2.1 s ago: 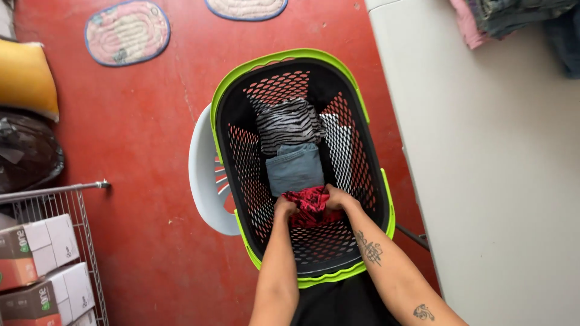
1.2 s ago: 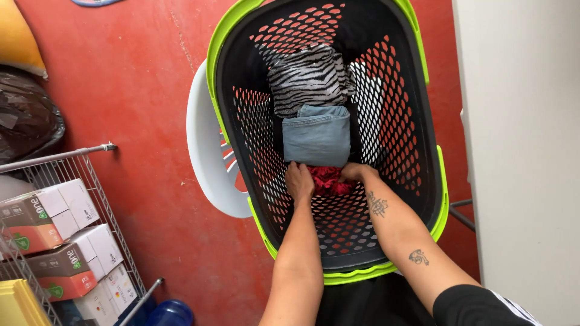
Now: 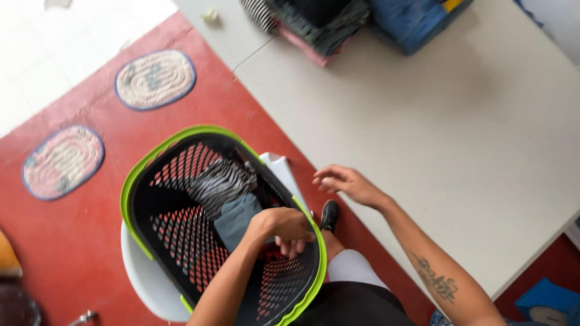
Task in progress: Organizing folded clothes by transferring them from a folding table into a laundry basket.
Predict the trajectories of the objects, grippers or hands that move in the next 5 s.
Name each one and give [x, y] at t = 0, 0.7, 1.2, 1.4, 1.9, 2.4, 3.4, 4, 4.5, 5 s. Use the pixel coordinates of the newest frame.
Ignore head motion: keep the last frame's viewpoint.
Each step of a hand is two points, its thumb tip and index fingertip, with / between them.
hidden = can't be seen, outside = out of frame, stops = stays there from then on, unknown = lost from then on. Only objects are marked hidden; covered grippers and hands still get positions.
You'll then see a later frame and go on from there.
folded dark blue jeans: [410, 20] [410, 20] [394, 10] [396, 30] [368, 134] [366, 137] [246, 265] [273, 246] [271, 239] [271, 245]
folded leopard print garment: hidden outside outside outside [405, 92] stops
folded yellow garment: hidden [435, 10] [435, 14] [434, 36] [414, 130] [402, 121] stops
folded light blue jeans: hidden [451, 10] [442, 20] [446, 39] [428, 127] [400, 129] stops
left hand: [312, 239]/[301, 251] [409, 9]/[368, 37] [411, 14]/[371, 27] [405, 41]/[368, 48] [384, 135]/[345, 131] [364, 132]/[343, 136] [221, 273]/[230, 245] [267, 253]/[259, 242] [267, 248]/[259, 244] [267, 240]/[260, 243]
right hand: [323, 181]/[314, 177] [424, 55]/[419, 57] [414, 49]/[417, 46] [417, 69]/[416, 62] [401, 161]/[403, 148] [397, 139]/[412, 139] [262, 256]/[255, 230] [280, 235]/[284, 215] [276, 244]/[278, 226] [281, 247]/[273, 234]

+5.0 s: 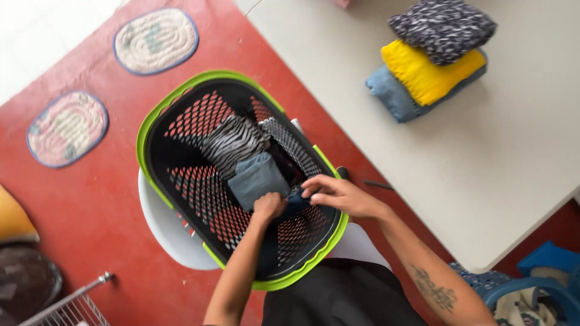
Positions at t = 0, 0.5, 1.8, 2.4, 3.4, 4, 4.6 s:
folded leopard print garment: [442, 29] [442, 29] [307, 168] [278, 200] [276, 201] [283, 211] [283, 211]
left hand: [287, 200]/[279, 203] [393, 77]/[375, 77] [282, 175]/[282, 160] [259, 181]/[261, 187] [292, 187]/[278, 165] [276, 178]/[274, 166] [348, 108]/[349, 97]
right hand: [312, 196]/[302, 185] [449, 87]/[445, 86] [326, 184]/[335, 142] [281, 200]/[288, 174] [295, 210]/[298, 187] [299, 203]/[293, 193] [423, 132]/[417, 130]

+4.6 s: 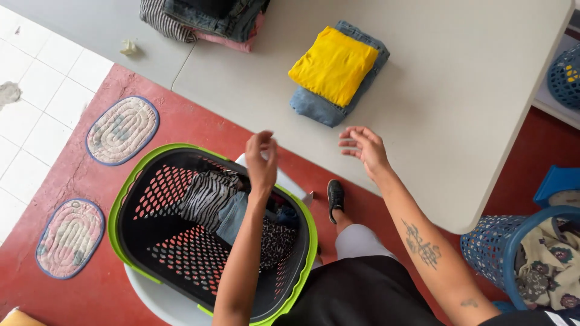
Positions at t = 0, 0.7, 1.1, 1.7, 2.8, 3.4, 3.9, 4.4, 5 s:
folded yellow garment: [333, 65] [337, 71] [340, 69] [250, 174] [253, 243] [258, 241] [258, 241] [269, 253] [253, 252]
left hand: [273, 141]/[270, 132] [339, 63]/[311, 52] [341, 70]/[314, 62] [239, 182]/[227, 173] [261, 252]/[242, 225] [272, 244]/[251, 224] [271, 250]/[250, 228] [256, 242]/[241, 231] [256, 144]/[258, 140]
right hand: [352, 133]/[348, 132] [329, 74]/[356, 76] [334, 77]/[355, 71] [259, 184]/[258, 151] [273, 241]/[264, 215] [275, 243]/[268, 218] [278, 244]/[271, 219] [239, 234]/[237, 225] [361, 120]/[362, 117]

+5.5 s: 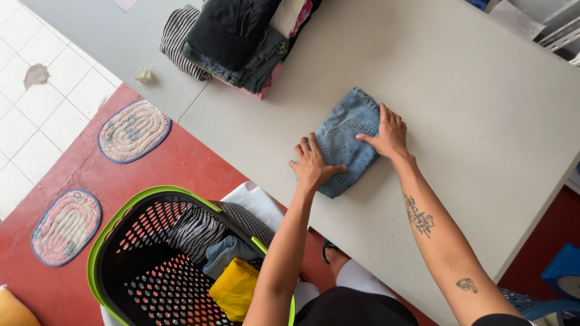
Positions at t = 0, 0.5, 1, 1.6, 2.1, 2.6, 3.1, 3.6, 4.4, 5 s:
folded light blue jeans: [346, 142] [346, 159] [362, 202] [323, 275] [197, 277] [243, 260] [235, 256] [240, 252] [242, 250] [244, 265]
left hand: [348, 170]/[312, 136] [337, 177]/[317, 159] [350, 226]/[332, 206] [300, 320]/[293, 286] [180, 284]/[196, 270] [229, 261]/[232, 268] [242, 269]/[216, 252] [246, 281]/[235, 233] [246, 272]/[239, 228] [212, 185]/[216, 180]
right hand: [356, 136]/[381, 104] [360, 160]/[388, 140] [376, 200]/[412, 198] [332, 287]/[355, 259] [201, 284]/[224, 244] [258, 257]/[264, 232] [249, 264]/[244, 248] [268, 267]/[248, 245] [267, 264]/[252, 242] [237, 172]/[230, 158]

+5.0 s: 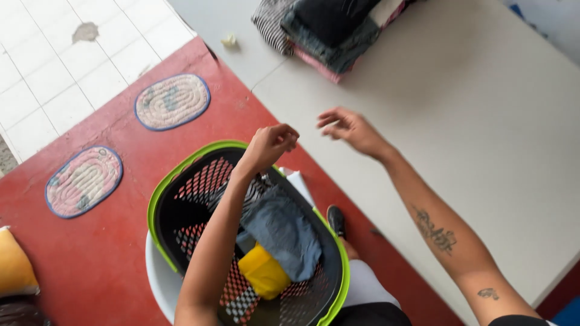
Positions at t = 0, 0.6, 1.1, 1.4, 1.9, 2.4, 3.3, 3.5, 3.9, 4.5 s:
folded black pants: [333, 16] outside [361, 2] [377, 39] [309, 199] [251, 251] [250, 247] [249, 248] [239, 247] [239, 247]
left hand: [295, 140]/[298, 137] [330, 12]/[296, 34] [338, 23]/[311, 32] [355, 70]/[343, 56] [297, 196]/[275, 167] [237, 252]/[216, 247] [273, 279]/[254, 244] [271, 277]/[251, 242] [260, 169]/[261, 165] [357, 22]/outside
right hand: [323, 132]/[318, 118] outside/[377, 8] [375, 1]/[387, 2] [390, 31]/[398, 32] [319, 192]/[328, 166] [253, 253]/[255, 218] [291, 277]/[269, 251] [289, 276]/[266, 249] [317, 181]/[307, 173] [413, 29]/[421, 37]

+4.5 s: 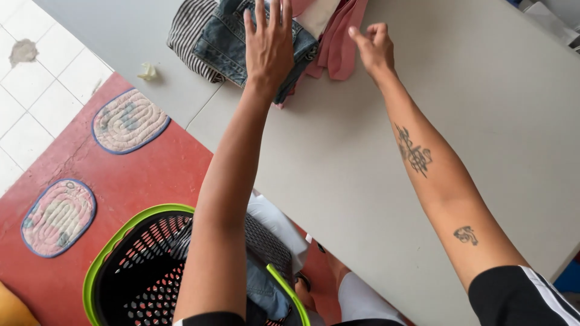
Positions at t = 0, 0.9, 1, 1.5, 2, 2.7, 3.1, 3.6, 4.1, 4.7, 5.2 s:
pink fabric belt: [343, 41] [375, 40] [363, 58] [281, 202] [205, 275] [179, 283] [183, 291] stops
folded denim garment with buttoned pocket: [249, 50] [249, 50] [249, 50] [249, 50] [249, 50] [249, 50] [249, 50] [249, 50] [262, 57] [327, 186] [348, 224]
left hand: [284, 36]/[285, 1] [343, 52]/[342, 42] [348, 70]/[347, 70] [292, 222]/[280, 197] [207, 282]/[194, 265] [207, 279]/[196, 269] [202, 223]/[203, 217] [252, 93]/[240, 106] [271, 85]/[260, 98] [330, 218]/[305, 208] [330, 221]/[289, 189]
right hand: [353, 32]/[367, 37] outside/[396, 1] outside/[383, 20] [270, 189]/[282, 178] [213, 275]/[203, 257] [215, 277]/[209, 264] [264, 211]/[258, 203] [284, 86]/[311, 90] [275, 81]/[307, 84] [339, 196]/[363, 181] [362, 226]/[393, 216]

